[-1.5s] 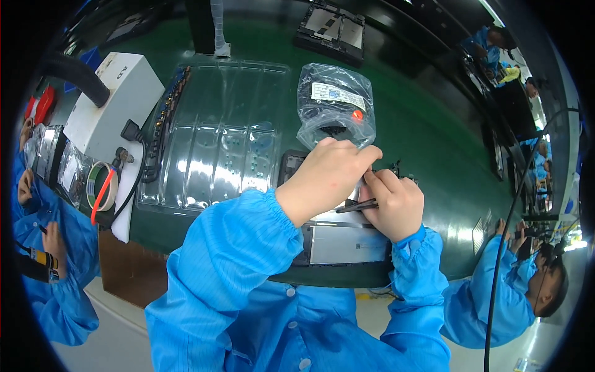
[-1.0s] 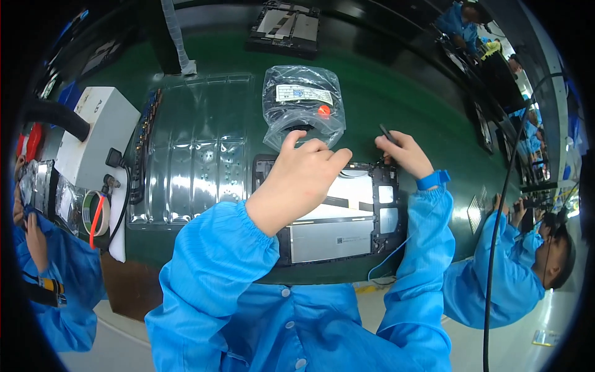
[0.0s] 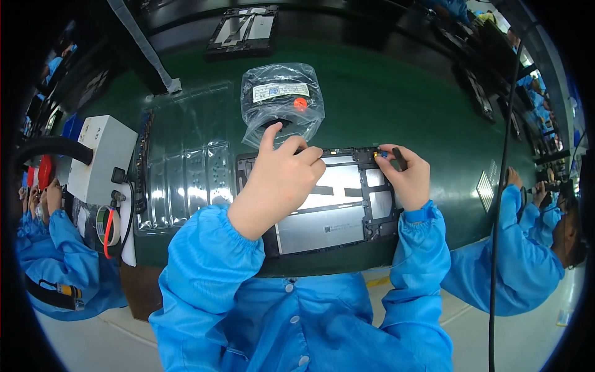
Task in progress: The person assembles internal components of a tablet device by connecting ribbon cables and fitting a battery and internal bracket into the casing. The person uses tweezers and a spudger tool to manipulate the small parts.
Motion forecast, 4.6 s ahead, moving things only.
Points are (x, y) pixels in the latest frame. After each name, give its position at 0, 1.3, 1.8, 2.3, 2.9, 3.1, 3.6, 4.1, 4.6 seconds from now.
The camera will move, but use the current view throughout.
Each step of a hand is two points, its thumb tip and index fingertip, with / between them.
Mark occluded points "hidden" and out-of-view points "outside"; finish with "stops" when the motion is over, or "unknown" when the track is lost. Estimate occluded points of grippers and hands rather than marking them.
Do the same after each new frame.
open tablet assembly: (318, 202) (322, 197) (309, 202) (310, 220) (396, 249) (365, 266) (358, 272) (365, 264) (352, 258)
black tweezers: (399, 159) (383, 176) (333, 178) (327, 207) hidden hidden hidden hidden hidden
left hand: (305, 169)/(314, 166) (308, 272)/(328, 252) (310, 275)/(324, 254) (310, 273)/(320, 255) (356, 313)/(366, 283) (348, 319)/(383, 314) (357, 319)/(384, 316) (370, 319)/(398, 305) (354, 302)/(384, 283)
right hand: (379, 159)/(381, 146) (380, 162)/(374, 141) (342, 164)/(323, 150) (340, 198)/(325, 171) (345, 192)/(346, 155) (334, 205)/(333, 170) (338, 211)/(338, 177) (321, 218)/(318, 183) (321, 205)/(314, 172)

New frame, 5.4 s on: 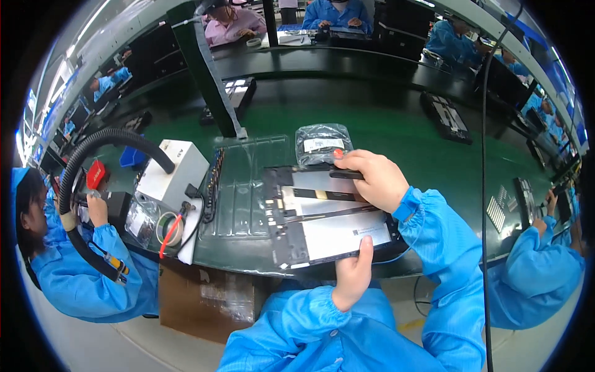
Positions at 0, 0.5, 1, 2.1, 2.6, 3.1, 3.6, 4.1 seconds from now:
open tablet assembly: (330, 214) (349, 222) (374, 216) (355, 104) (326, 84) (276, 95) stops
black tweezers: (347, 175) (354, 219) (397, 265) (369, 139) (337, 118) (377, 147) (388, 185) (383, 202)
plastic bag of small black parts: (324, 146) (324, 146) (324, 146) (340, 200) (341, 192) (333, 161) stops
left hand: (366, 238)/(371, 237) (314, 298)/(319, 282) (332, 289)/(331, 263) (359, 239)/(364, 228) (355, 232)/(364, 218) (342, 199)/(349, 177) (382, 199)/(363, 163) (375, 190)/(379, 176)
right hand: (363, 177)/(341, 164) (366, 213)/(353, 191) (401, 253)/(390, 233) (374, 144)/(367, 123) (341, 122)/(337, 104) (377, 150)/(372, 138) (387, 194)/(385, 181) (382, 208)/(377, 196)

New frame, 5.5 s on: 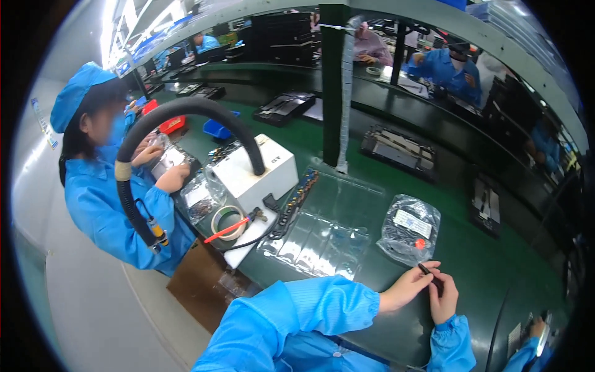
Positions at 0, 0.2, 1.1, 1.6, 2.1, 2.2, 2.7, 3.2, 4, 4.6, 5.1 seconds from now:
open tablet assembly: (485, 203) (485, 203) (482, 209) (437, 300) (422, 306) (407, 308) (388, 301) stops
black tweezers: (429, 274) (428, 283) hidden hidden (475, 305) (462, 332) (473, 305) (423, 273) (400, 248) (449, 254) (429, 254)
left hand: (432, 277)/(439, 263) (428, 286)/(435, 261) (424, 288)/(437, 274) (389, 344)/(404, 324) (396, 354)/(409, 344) (367, 348)/(381, 339) (390, 253)/(394, 243) (389, 240)/(406, 227) (390, 247)/(404, 222) (392, 237)/(400, 234) (390, 240)/(400, 233)
right hand: (432, 285)/(435, 275) (431, 281)/(436, 272) (486, 247)/(495, 228) (408, 344)/(426, 331) (466, 302)/(470, 299) (455, 327)/(457, 324) (456, 288)/(448, 287) (418, 258)/(415, 250) (407, 251)/(400, 239) (438, 242)/(431, 242) (413, 256)/(413, 244)

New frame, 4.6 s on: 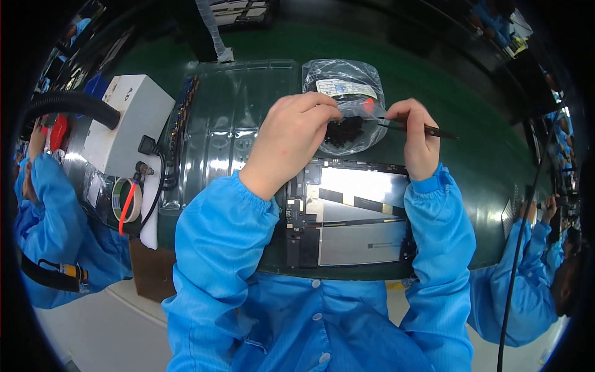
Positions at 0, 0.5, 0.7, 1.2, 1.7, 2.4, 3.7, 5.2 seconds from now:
black tweezers: (418, 128) (386, 132) (385, 134) (379, 135) (383, 132) (376, 132) (132, 261) (419, 189)
plastic bag of small black parts: (344, 104) (343, 102) (342, 101) (343, 100) (343, 100) (338, 97) stops
left hand: (323, 120)/(334, 113) (322, 126)/(334, 112) (321, 128)/(335, 107) (322, 129)/(336, 107) (326, 139)/(339, 110) (323, 141)/(336, 106) (121, 293)/(113, 271) (327, 188)/(338, 162)
right hand: (397, 114)/(385, 114) (364, 139)/(358, 123) (364, 139)/(357, 121) (361, 141)/(354, 125) (365, 140)/(362, 128) (360, 141)/(356, 129) (117, 263)/(115, 267) (395, 192)/(387, 179)

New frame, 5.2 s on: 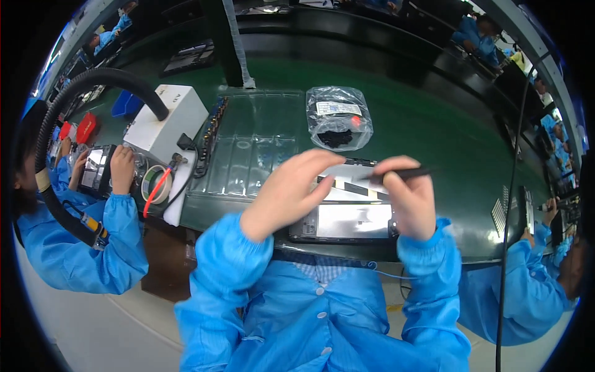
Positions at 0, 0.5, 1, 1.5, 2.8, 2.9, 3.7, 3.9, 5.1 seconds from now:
black tweezers: (398, 174) (391, 164) (394, 163) (394, 164) (405, 156) (405, 155) (403, 156) (402, 156) (408, 168)
left hand: (326, 179)/(335, 160) (349, 172)/(352, 161) (347, 173)/(357, 162) (347, 173)/(355, 158) (202, 129)/(206, 127) (203, 126)/(206, 127) (200, 131)/(201, 126) (201, 131)/(202, 127) (347, 125)/(359, 119)
right hand: (378, 177)/(371, 167) (374, 166)/(372, 162) (374, 167)/(373, 161) (376, 166)/(373, 160) (392, 153)/(389, 157) (392, 152)/(389, 156) (390, 152)/(387, 156) (390, 152)/(388, 157) (392, 157)/(379, 151)

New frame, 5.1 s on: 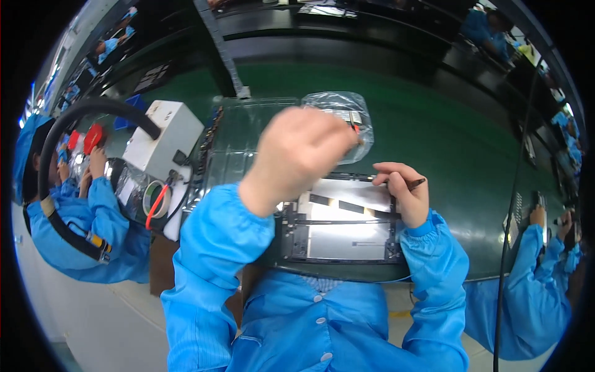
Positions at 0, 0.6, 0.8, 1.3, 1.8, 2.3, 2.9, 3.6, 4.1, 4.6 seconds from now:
black tweezers: (409, 184) (415, 171) (418, 178) (397, 203) (383, 212) (377, 203) (392, 192) (398, 207) (406, 204) (408, 212)
thin black ribbon cable: (356, 135) (386, 162) (394, 156) (373, 167) (372, 164) (357, 158) (371, 156) (374, 168) (377, 182) (378, 179)
left hand: (334, 143)/(346, 136) (362, 195)/(376, 189) (366, 204)/(376, 193) (362, 182)/(365, 171) (357, 182)/(362, 174) (195, 234)/(196, 229) (189, 269)/(188, 268) (359, 150)/(362, 138) (368, 183)/(375, 172) (367, 181)/(372, 171)
right hand: (392, 172)/(377, 165) (386, 179)/(380, 163) (386, 179)/(380, 171) (370, 193)/(368, 178) (371, 191)/(368, 174) (366, 191)/(362, 175) (372, 184)/(369, 168) (369, 201)/(365, 180) (375, 192)/(376, 180) (380, 190)/(382, 179)

